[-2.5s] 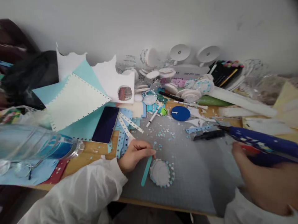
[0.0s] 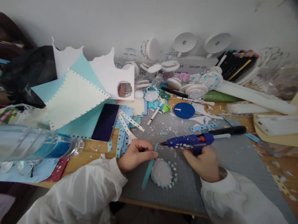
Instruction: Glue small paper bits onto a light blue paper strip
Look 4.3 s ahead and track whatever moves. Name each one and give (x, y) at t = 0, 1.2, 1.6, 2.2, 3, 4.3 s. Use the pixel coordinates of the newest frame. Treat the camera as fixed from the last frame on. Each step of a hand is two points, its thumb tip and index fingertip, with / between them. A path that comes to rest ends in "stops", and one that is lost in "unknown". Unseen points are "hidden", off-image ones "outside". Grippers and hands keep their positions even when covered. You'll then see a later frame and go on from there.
blue hot glue gun: (193, 142) hidden (271, 172) stops
teal tweezers: (149, 170) (149, 170) (150, 168) (189, 146) (176, 141) (175, 142)
left hand: (159, 153)/(151, 161) (157, 152)/(155, 159) (155, 146)/(155, 154) (158, 149)/(155, 158) (159, 159)/(156, 163) (159, 159)/(156, 164)

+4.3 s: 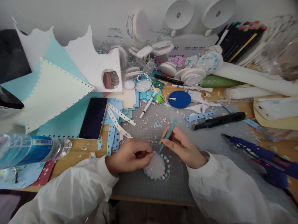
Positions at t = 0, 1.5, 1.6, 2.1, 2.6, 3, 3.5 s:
teal tweezers: (168, 136) (178, 133) (182, 132) (176, 140) (178, 133) (177, 138) (177, 132)
left hand: (152, 155)/(148, 160) (151, 146)/(149, 153) (151, 145)/(150, 149) (151, 145)/(151, 143) stops
right hand: (164, 138)/(164, 138) (166, 135)/(170, 135) (169, 134)/(174, 133) (167, 143)/(173, 141) (172, 137)/(177, 133) (168, 141)/(174, 139) (173, 135)/(177, 131)

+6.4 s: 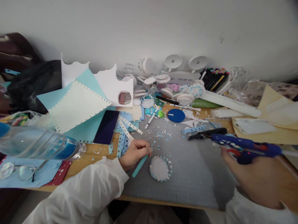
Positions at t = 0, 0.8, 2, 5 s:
blue hot glue gun: hidden (185, 139) (184, 139) (233, 155)
teal tweezers: (142, 164) (144, 163) (144, 164) (148, 164)

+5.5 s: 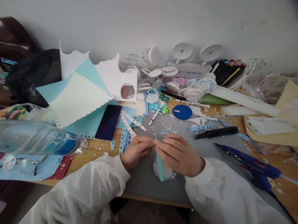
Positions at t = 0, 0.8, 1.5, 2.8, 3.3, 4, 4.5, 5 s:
teal tweezers: (159, 160) (174, 138) (173, 139) (175, 137) (193, 129) (189, 135) (189, 134) (183, 135)
round white paper craft with blue and white trim: (165, 170) (165, 170) (165, 170) (165, 160) (166, 164) (167, 167) stops
left hand: (156, 140)/(148, 152) (159, 158)/(156, 163) (158, 157)/(156, 162) (162, 153)/(157, 158) (162, 151)/(154, 156) (166, 159)/(157, 164) (161, 149)/(156, 157) (159, 143)/(159, 149)
right hand: (160, 150)/(156, 154) (172, 140)/(172, 139) (171, 141)/(171, 138) (172, 139)/(172, 136) (183, 132)/(186, 131) (181, 133)/(183, 134) (179, 132)/(182, 134) (176, 133)/(177, 134)

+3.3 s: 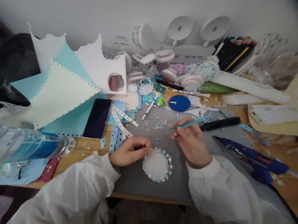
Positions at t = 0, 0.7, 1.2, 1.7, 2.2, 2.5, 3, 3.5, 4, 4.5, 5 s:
teal tweezers: (189, 124) (185, 131) (184, 129) (178, 130) (185, 128) (183, 132) (175, 140) (175, 140) (175, 141) (176, 140) (178, 142)
tiny white paper bit: hidden hidden hidden hidden (165, 123) (159, 134) (152, 143) (152, 143) (151, 143) (153, 148) (154, 149)
left hand: (154, 150)/(146, 156) (158, 158)/(149, 163) (153, 148)/(148, 156) (150, 141)/(151, 147) (151, 142)/(151, 148) (152, 143)/(153, 143) (153, 146)/(152, 145) (153, 147)/(150, 146) (152, 144)/(151, 146) (155, 150)/(154, 151) (155, 151)/(154, 151)
right hand: (178, 128)/(181, 126) (175, 128)/(178, 130) (173, 127)/(177, 130) (171, 128)/(172, 129) (175, 127)/(179, 128) (175, 132)/(183, 133) (169, 142)/(176, 141) (170, 143)/(176, 141) (169, 144)/(176, 141) (172, 140)/(177, 139) (171, 143)/(176, 141)

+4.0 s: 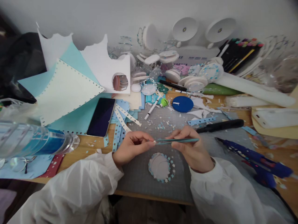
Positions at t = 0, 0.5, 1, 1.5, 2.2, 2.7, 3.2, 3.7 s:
teal tweezers: (178, 141) (179, 140) (181, 141) (179, 142) (174, 138) (175, 137) (176, 136) (184, 131)
tiny white paper bit: (155, 142) (156, 147) (157, 148) (157, 148) (154, 145) (155, 145) (157, 143) (164, 134)
left hand: (156, 143)/(154, 145) (158, 149)/(157, 150) (158, 150)/(157, 150) (158, 150)/(157, 151) (157, 147)/(154, 149) (157, 147)/(153, 148) (157, 145)/(154, 147) (158, 159)/(161, 152)
right hand: (172, 144)/(179, 141) (175, 139)/(180, 139) (175, 142)/(179, 141) (173, 142)/(178, 141) (170, 139)/(174, 139) (170, 139)/(174, 138) (173, 135)/(178, 136) (180, 130)/(185, 131)

